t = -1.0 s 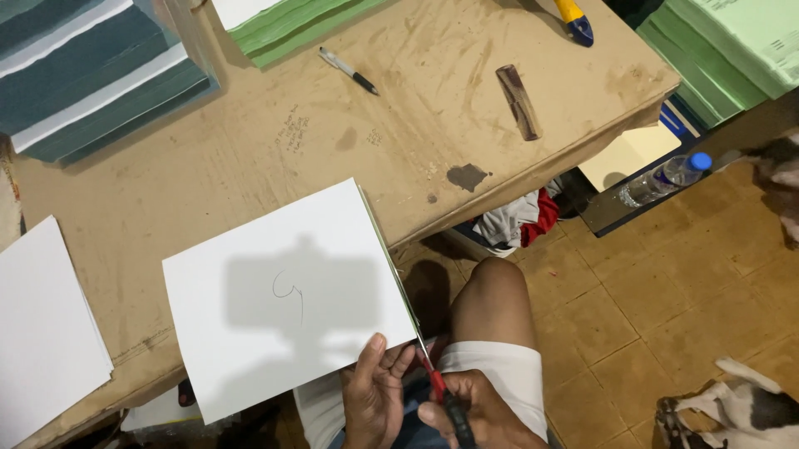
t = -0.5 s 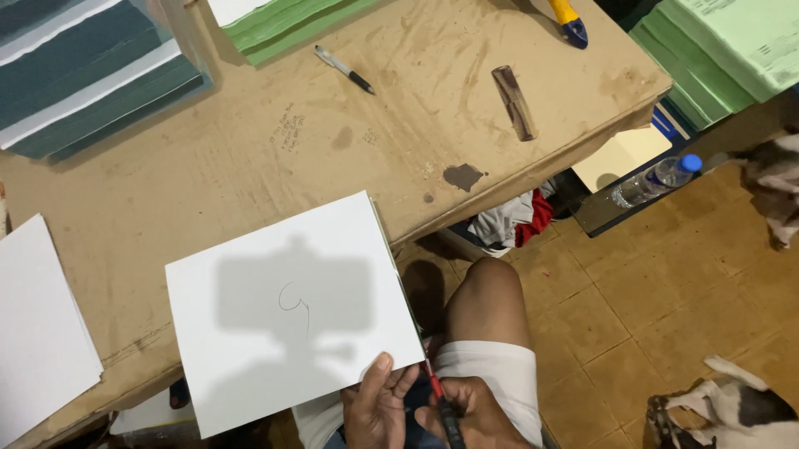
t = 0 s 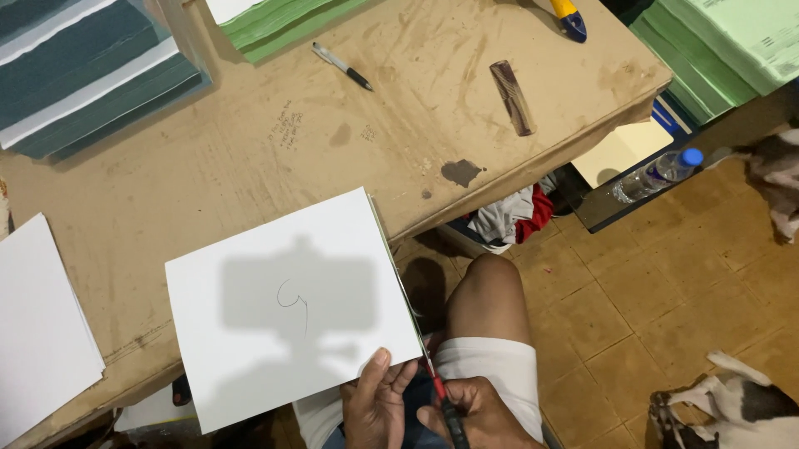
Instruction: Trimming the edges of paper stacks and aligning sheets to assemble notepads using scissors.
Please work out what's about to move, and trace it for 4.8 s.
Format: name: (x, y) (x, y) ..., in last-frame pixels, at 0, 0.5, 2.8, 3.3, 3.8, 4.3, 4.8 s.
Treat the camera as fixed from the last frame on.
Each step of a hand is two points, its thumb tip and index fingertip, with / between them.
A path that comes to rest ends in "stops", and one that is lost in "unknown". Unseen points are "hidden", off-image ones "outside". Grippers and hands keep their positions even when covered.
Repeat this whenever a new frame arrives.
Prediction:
green paper stack with white cover marked 5: (292, 309) (292, 310) hidden hidden (250, 354) (181, 269) (244, 216)
red and black handled scissors: (434, 378) (435, 380) (441, 353) (438, 349) (501, 304) (488, 141) (473, 102)
left hand: (386, 355)/(356, 327) (326, 365)/(330, 336) unknown
right hand: (418, 412)/(456, 422) (420, 415)/(452, 426) (440, 404)/(455, 403) (432, 399)/(438, 399) (477, 339)/(499, 337) (466, 183)/(505, 185) (481, 126)/(489, 119)

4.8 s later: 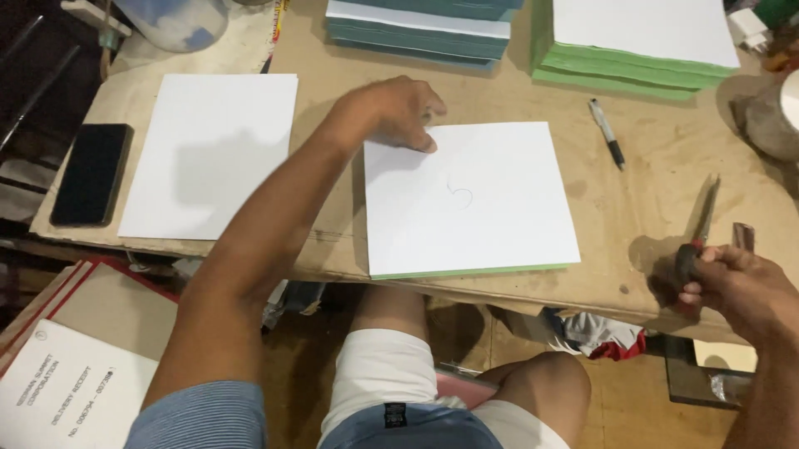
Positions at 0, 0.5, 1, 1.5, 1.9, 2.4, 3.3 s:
green paper stack with white cover marked 5: (469, 200) (464, 190) (461, 192) (466, 208) (466, 250) (458, 273) (456, 188)
red and black handled scissors: (699, 239) (684, 246) stops
left hand: (431, 151)/(440, 108) (392, 269)/(388, 262) (392, 276)/(386, 263) (415, 285)/(385, 233) (359, 303)/(349, 258) (353, 290)/(372, 266) (377, 165)/(368, 155)
right hand: (689, 262)/(705, 263) (408, 295)/(400, 268) (575, 266)/(561, 252) (574, 228)/(568, 224) (571, 357)/(583, 313) (550, 348)/(575, 292) (536, 231)/(562, 207)

